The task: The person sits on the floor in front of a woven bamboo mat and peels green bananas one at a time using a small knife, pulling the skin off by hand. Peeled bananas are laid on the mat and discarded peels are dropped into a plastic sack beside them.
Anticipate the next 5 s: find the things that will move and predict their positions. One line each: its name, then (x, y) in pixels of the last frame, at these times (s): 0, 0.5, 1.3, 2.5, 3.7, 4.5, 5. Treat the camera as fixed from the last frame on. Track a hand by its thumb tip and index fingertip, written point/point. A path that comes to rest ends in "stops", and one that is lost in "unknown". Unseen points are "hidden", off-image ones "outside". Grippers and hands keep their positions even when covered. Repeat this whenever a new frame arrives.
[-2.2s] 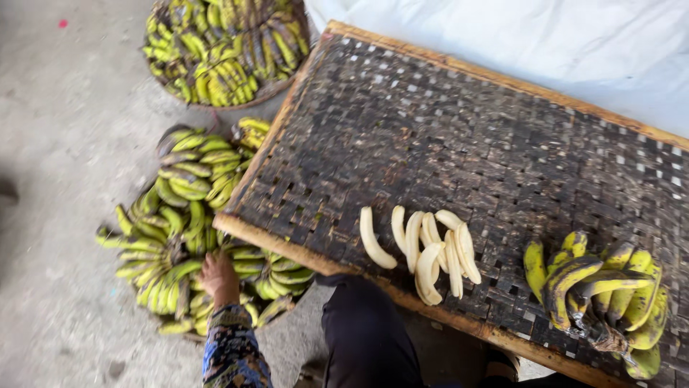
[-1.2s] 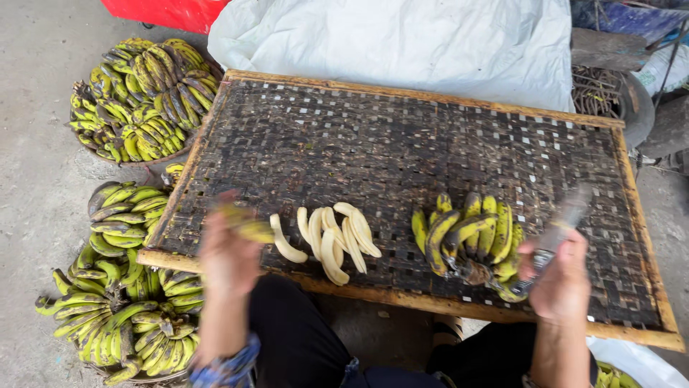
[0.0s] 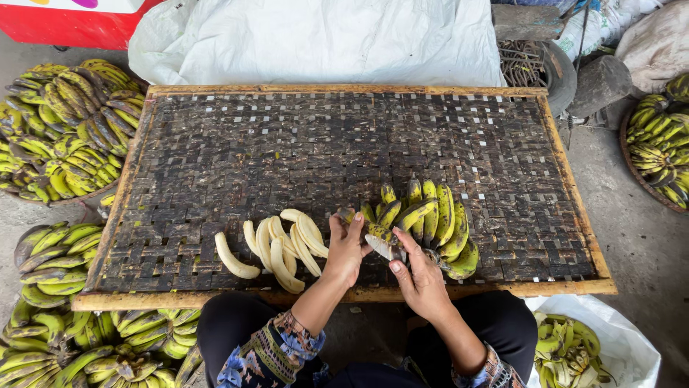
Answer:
small knife: (385, 249) (402, 243) (394, 255) (678, 337) (442, 250) (651, 365) hidden
banana: (368, 228) (370, 238) (375, 239) (381, 255) (408, 260) (373, 259) (359, 249)
left hand: (358, 215)/(354, 215) (369, 239)/(354, 228) (383, 234)/(387, 210) (374, 235)/(384, 236) (415, 264)/(401, 227) (371, 225)/(383, 216) (336, 221)/(351, 220)
right hand: (392, 262)/(399, 230) (406, 257)/(411, 233) (402, 270)/(396, 252) (663, 335)/(654, 324) (424, 255)/(422, 250) (646, 356)/(640, 359) (481, 296)/(481, 266)

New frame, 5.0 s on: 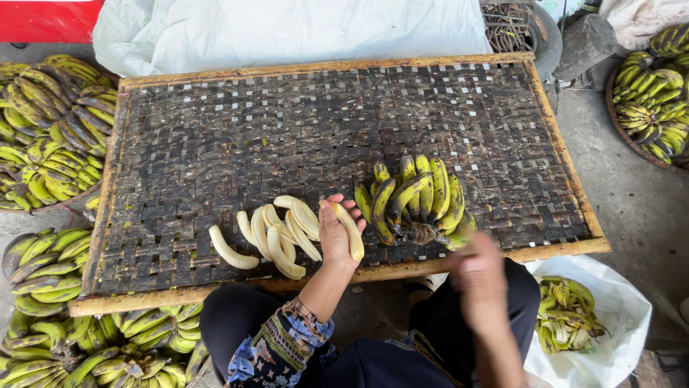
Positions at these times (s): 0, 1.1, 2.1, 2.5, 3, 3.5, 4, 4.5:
small knife: hidden (361, 263) (358, 230) (352, 215) (482, 169) (479, 162) (456, 169) (398, 271)
banana: (350, 230) (354, 236) (367, 252) (363, 248) (311, 190) (316, 207) stops
banana: (407, 192) (407, 192) (407, 192) (407, 192) (407, 192) (414, 190) (364, 203) (369, 206)
left hand: (324, 203)/(339, 201) (325, 203)/(341, 206) (361, 213)/(372, 221) (347, 214)/(362, 212) (321, 181)/(310, 170) (410, 206)/(399, 181) (368, 203)/(348, 199) (372, 210)/(350, 197)
right hand: (471, 264)/(470, 235) (373, 275)/(374, 246) (378, 246)/(380, 225) (376, 242)/(364, 217) (482, 175)/(484, 160) (477, 182)/(484, 164) (456, 186)/(462, 169) (397, 263)/(395, 244)

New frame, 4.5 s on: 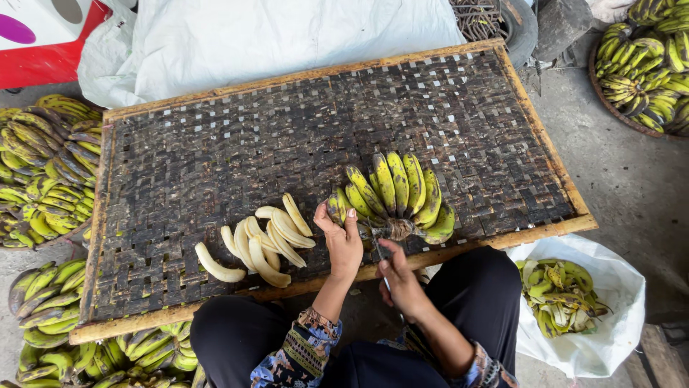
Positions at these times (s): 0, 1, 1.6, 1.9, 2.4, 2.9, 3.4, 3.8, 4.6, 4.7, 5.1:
small knife: (384, 269) (379, 223) (383, 221) (375, 235) (371, 237) (376, 224) (388, 217) (351, 225) (379, 214) (382, 216) (421, 207)
banana: (341, 208) (339, 209) (329, 229) (328, 220) (329, 224) (334, 224) (345, 223) (347, 226) (355, 228) (353, 227) (280, 211)
banana peel strip: hidden hidden hidden hidden hidden hidden hidden hidden hidden (368, 222) (386, 210)
left hand: (352, 211)/(329, 201) (347, 209)/(330, 205) (342, 226)/(326, 225) (339, 219)/(325, 213) (338, 219)/(329, 218) (338, 221)/(331, 218) (340, 211)/(356, 203) (361, 235)/(354, 212) (364, 239)/(363, 215) (363, 236)/(359, 215) (270, 217)/(261, 196)
right hand: (382, 261)/(380, 242) (381, 236)/(384, 226) (380, 234)/(382, 225) (378, 254)/(388, 224) (380, 254)/(384, 230) (383, 238)/(375, 221) (394, 232)/(390, 208) (363, 236)/(360, 207) (387, 217)/(376, 227) (393, 216)/(380, 223) (434, 199)/(419, 209)

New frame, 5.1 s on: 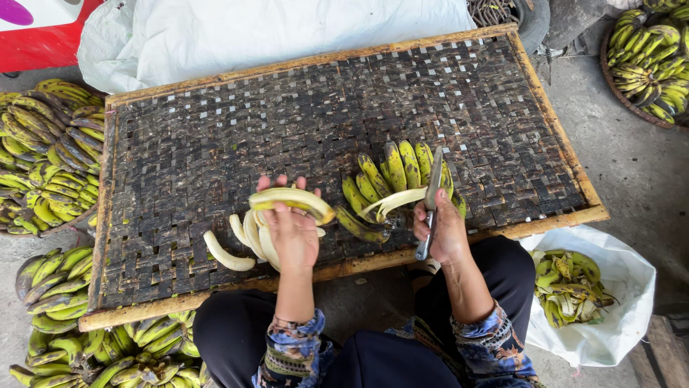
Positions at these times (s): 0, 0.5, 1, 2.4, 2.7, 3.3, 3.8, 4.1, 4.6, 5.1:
small knife: (432, 196) (521, 191) (640, 272) (436, 209) (555, 217) (660, 263) (379, 274) (374, 274) (365, 269) (361, 252)
banana: (294, 199) (344, 222) (369, 229) (399, 237) (380, 240) (357, 237) (346, 240) (338, 239) (343, 242) (361, 248)
banana peel strip: (396, 199) (464, 193) hidden hidden hidden hidden hidden hidden hidden hidden
banana peel: hidden hidden hidden (404, 259) (497, 229) hidden hidden hidden hidden hidden
left hand: (280, 205)/(271, 184) (316, 205)/(341, 193) (342, 208)/(363, 195) (399, 230)/(394, 205) (371, 214)/(379, 196) (337, 213)/(343, 204) (315, 221)/(324, 209) (310, 222)/(316, 209) (315, 222)/(324, 208) (336, 220)/(349, 212)
right hand: (445, 188)/(430, 198) (540, 197)/(500, 185) (672, 270)/(647, 262) (416, 225)/(406, 226) (536, 225)/(518, 221) (659, 259)/(650, 261) (386, 280)/(377, 252) (382, 283)/(374, 253) (381, 283)/(376, 253) (385, 268)/(382, 243)

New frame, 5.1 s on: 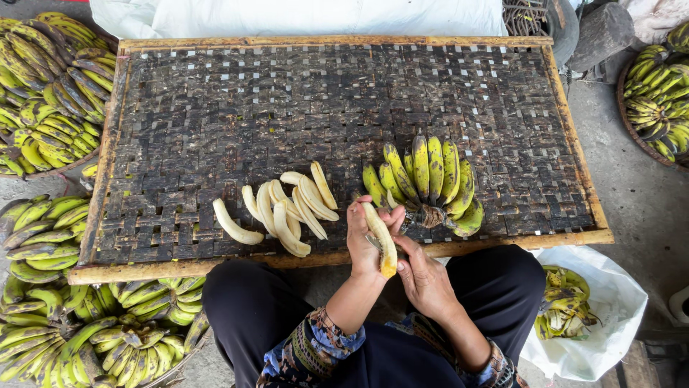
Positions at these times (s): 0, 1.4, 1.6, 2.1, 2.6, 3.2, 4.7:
small knife: (376, 242) (489, 180) (488, 179) (453, 184) (402, 203) (388, 229) (362, 252)
banana: (382, 238) hidden (333, 164) stops
banana: (377, 208) (377, 208) (376, 214) (375, 227) (374, 232) (370, 233) (337, 231)
left hand: (354, 206)/(368, 201) (344, 149)/(337, 134) (395, 216)/(381, 204) (391, 239)/(382, 222) (387, 239)/(380, 223) (380, 239)/(380, 225) (284, 200)/(305, 207)
right hand: (397, 261)/(399, 236) (488, 195)/(506, 173) (487, 195)/(502, 173) (454, 196)/(466, 175) (415, 220)/(414, 205) (399, 244)/(408, 242) (370, 264)/(370, 219)

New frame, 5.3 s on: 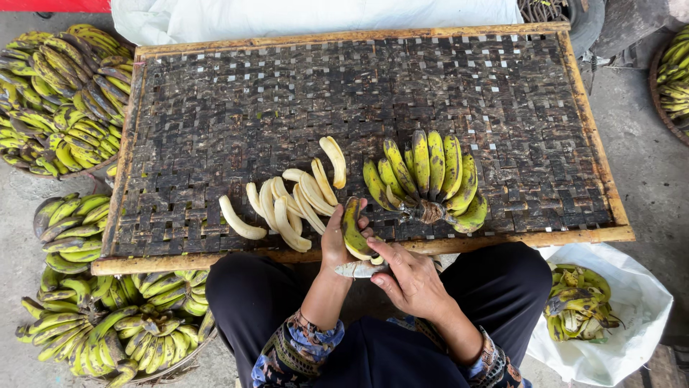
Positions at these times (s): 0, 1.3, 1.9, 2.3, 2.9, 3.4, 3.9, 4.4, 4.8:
small knife: (364, 271) (374, 256) (576, 213) (651, 283) (566, 248) (385, 243) (446, 225) (681, 277) (652, 322)
banana: (354, 232) (369, 230) (370, 241) (367, 238) (363, 236) (360, 237) (378, 263) (383, 254) (365, 243)
banana peel strip: hidden hidden (529, 196) (622, 279) hidden hidden hidden hidden hidden
banana peel: hidden hidden hidden hidden hidden hidden (405, 238) (611, 234) hidden
left hand: (338, 206)/(363, 204) (353, 210)/(379, 206) (368, 210)/(377, 209) (355, 210)/(373, 208) (338, 214)/(350, 212) (336, 218)/(341, 207) (369, 219)/(395, 221) (377, 219)/(399, 215) (350, 210)/(358, 200)
right hand: (372, 277)/(374, 241) (382, 266)/(391, 246) (583, 235)/(563, 221) (668, 281)/(658, 281) (544, 254)/(535, 252) (378, 257)/(379, 255) (429, 230)/(437, 224) (659, 266)/(654, 269) (662, 308)/(640, 308)

